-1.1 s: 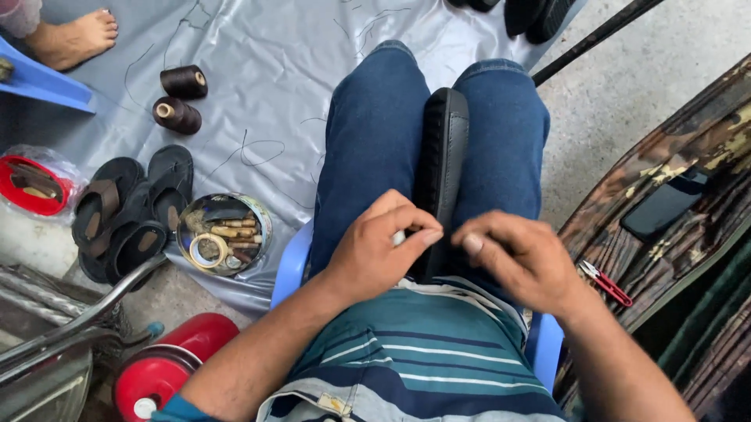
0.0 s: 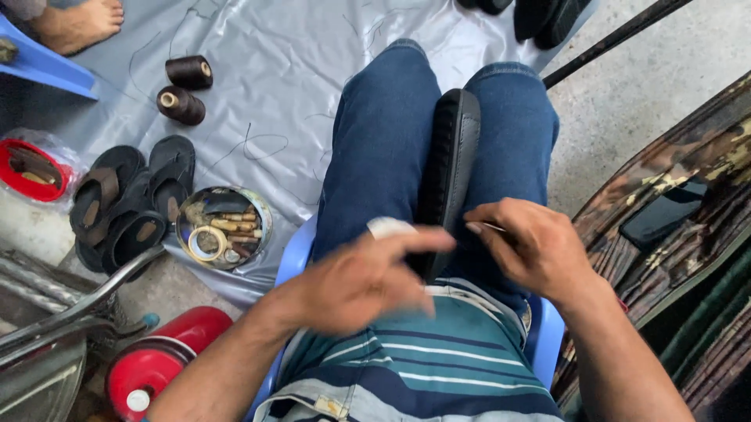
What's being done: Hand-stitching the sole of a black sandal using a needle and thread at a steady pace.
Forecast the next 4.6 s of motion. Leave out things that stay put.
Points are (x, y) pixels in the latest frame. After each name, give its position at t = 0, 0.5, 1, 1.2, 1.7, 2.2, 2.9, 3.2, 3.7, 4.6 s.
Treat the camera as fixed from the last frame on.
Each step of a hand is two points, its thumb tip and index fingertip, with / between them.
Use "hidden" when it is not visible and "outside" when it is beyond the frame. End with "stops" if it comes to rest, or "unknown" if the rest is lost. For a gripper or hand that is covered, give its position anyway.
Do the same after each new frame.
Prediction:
metal stitching needle (awl): (490, 226) (490, 220) (453, 223) (452, 220) (444, 219) (436, 218) (436, 220) hidden hidden hidden
black stitching thread: (458, 230) (451, 216) hidden hidden hidden (439, 224) (420, 218) (442, 222) (482, 230) (467, 235)
left hand: (411, 293)/(429, 314) (415, 238)/(428, 220) (436, 246)/(428, 215) (439, 246)/(432, 221) (439, 246)/(440, 228) (444, 247)/(442, 227) (405, 226)/(403, 201) (411, 238)/(460, 202) (464, 236)/(467, 230) (442, 231)/(451, 231)
right hand: (476, 229)/(471, 221) (462, 225)/(461, 218) (493, 238)/(455, 216) (496, 235)/(454, 216) (486, 247)/(459, 216) (465, 226)/(460, 221) (469, 243)/(458, 228) (482, 251)/(459, 227) (542, 253)/(502, 206) (484, 238)/(522, 257)

